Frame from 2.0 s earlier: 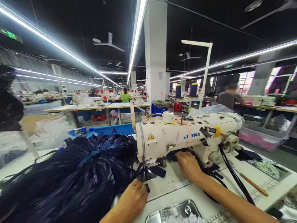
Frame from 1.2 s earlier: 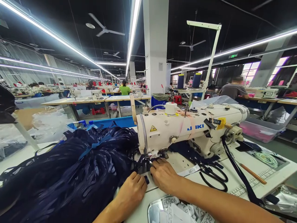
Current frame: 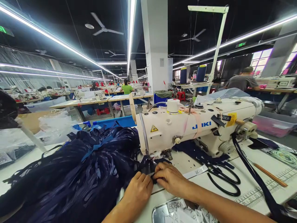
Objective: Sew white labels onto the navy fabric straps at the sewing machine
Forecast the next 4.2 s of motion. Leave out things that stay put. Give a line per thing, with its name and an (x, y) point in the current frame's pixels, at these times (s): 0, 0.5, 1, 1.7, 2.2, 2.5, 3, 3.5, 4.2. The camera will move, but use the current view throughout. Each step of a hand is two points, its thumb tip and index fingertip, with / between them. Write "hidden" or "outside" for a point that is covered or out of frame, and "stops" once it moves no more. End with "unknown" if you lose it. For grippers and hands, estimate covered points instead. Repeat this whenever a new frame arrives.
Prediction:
navy fabric strap: (153, 179) (153, 175) (154, 171) (152, 166) (151, 166) (138, 170) (149, 166) stops
white printed label: (151, 175) (149, 168) (148, 163) (148, 161) (148, 161) (145, 161) (147, 162) (146, 162) hidden
small navy fabric tab: (155, 177) (154, 168) (156, 167) (156, 167) (156, 166) (150, 166) (153, 167) stops
left hand: (148, 182)/(150, 189) (149, 186)/(154, 187) (150, 180)/(156, 182) (150, 175)/(156, 177) (144, 177)/(151, 174) (131, 169)/(142, 163) (150, 172)/(153, 173) (140, 182)/(153, 172) (138, 174)/(151, 166)
right hand: (157, 180)/(153, 184) (165, 173)/(157, 174) (165, 170)/(155, 168) (163, 167)/(153, 164) (162, 166)/(154, 165) (159, 178)/(154, 172) (160, 170)/(154, 172) (160, 173)/(154, 173) (159, 174)/(153, 167)

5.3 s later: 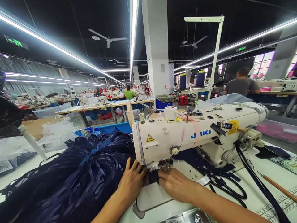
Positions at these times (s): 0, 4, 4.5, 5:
navy fabric strap: (144, 178) (135, 195) stops
small navy fabric tab: (154, 177) (163, 172) stops
tied bundle of navy straps: (84, 168) (84, 168) (84, 168) (84, 177)
right hand: (166, 184)/(163, 186) outside outside/(176, 214) outside

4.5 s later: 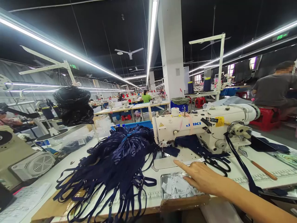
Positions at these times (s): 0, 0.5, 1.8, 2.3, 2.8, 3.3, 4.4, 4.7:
navy fabric strap: hidden hidden hidden hidden (141, 169) (157, 167) (155, 169) (152, 166)
white printed label: hidden hidden hidden hidden hidden (169, 177) (163, 159) (153, 157)
tied bundle of navy straps: (116, 158) (119, 152) (120, 150) (118, 154) (121, 148) (120, 152) stops
right hand: (186, 177)/(174, 161) (175, 178)/(164, 169) (148, 140)/(149, 139) (145, 153)/(144, 155) (175, 172)/(173, 174) (170, 180)/(169, 178) (169, 156)/(168, 160) (156, 160)/(155, 157)

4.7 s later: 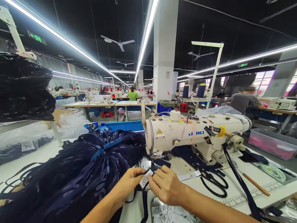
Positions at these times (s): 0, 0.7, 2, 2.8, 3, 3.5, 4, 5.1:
navy fabric strap: (144, 195) (144, 194) (158, 171) (136, 167) (154, 165) (154, 174) stops
white printed label: (145, 180) (145, 178) (154, 161) (152, 161) (151, 160) (152, 170) (152, 170) hidden
small navy fabric tab: hidden hidden hidden (167, 169) (166, 167) (158, 173) (157, 172) (156, 168)
left hand: (153, 175)/(149, 182) (151, 173)/(146, 181) (153, 170)/(154, 177) (128, 141)/(130, 141) (155, 170)/(152, 175) (153, 175)/(151, 180) (152, 175)/(155, 177) (150, 179)/(155, 183)
right hand: (151, 184)/(148, 179) (149, 172)/(153, 176) (177, 150)/(175, 150) (170, 174)/(173, 178) (169, 173)/(171, 179) (161, 170)/(159, 172) (158, 170)/(157, 174) (163, 175)/(158, 174)

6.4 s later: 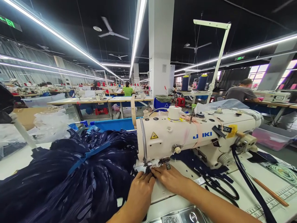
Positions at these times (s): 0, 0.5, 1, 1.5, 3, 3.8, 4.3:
navy fabric strap: (148, 173) (135, 184) (147, 175) (146, 171) (143, 176) (135, 196) (139, 194)
small navy fabric tab: (153, 174) (147, 175) (151, 174) (150, 172) (153, 173) (149, 174) (154, 173)
left hand: (147, 182)/(153, 186) (127, 176)/(137, 175) (140, 185)/(150, 184) (137, 187)/(150, 181) (139, 176)/(143, 172) (142, 171)/(145, 168) (139, 172)/(142, 170)
right hand: (161, 177)/(151, 172) (155, 189)/(151, 181) (157, 182)/(150, 182) (156, 181)/(150, 180) (166, 179)/(161, 183) (159, 184)/(155, 183) (165, 173)/(160, 176)

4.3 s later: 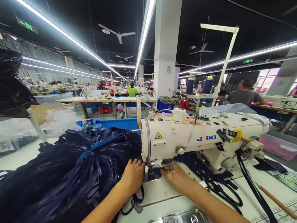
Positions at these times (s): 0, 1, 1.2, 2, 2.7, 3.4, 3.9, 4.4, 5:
navy fabric strap: (141, 192) (140, 184) (140, 184) hidden hidden hidden hidden hidden hidden
navy fabric strap: hidden hidden hidden (152, 207) (145, 209) (140, 212) (137, 220) (153, 178) (151, 178)
white printed label: hidden hidden hidden outside (146, 198) (147, 195) (144, 203) (148, 168) hidden
small navy fabric tab: (156, 172) (162, 171) stops
left hand: (142, 171)/(145, 169) (90, 219)/(117, 205) (99, 219)/(119, 211) (159, 188)/(157, 196) (155, 192)/(141, 206) (154, 195)/(146, 202) (149, 202)/(141, 208) (153, 182)/(151, 190) (148, 184)/(149, 191)
right hand: (167, 174)/(162, 177) (170, 183)/(169, 182) (175, 201)/(178, 208) outside (149, 190)/(150, 194) (149, 190)/(153, 193) (149, 194)/(152, 200) outside (179, 151)/(174, 150)

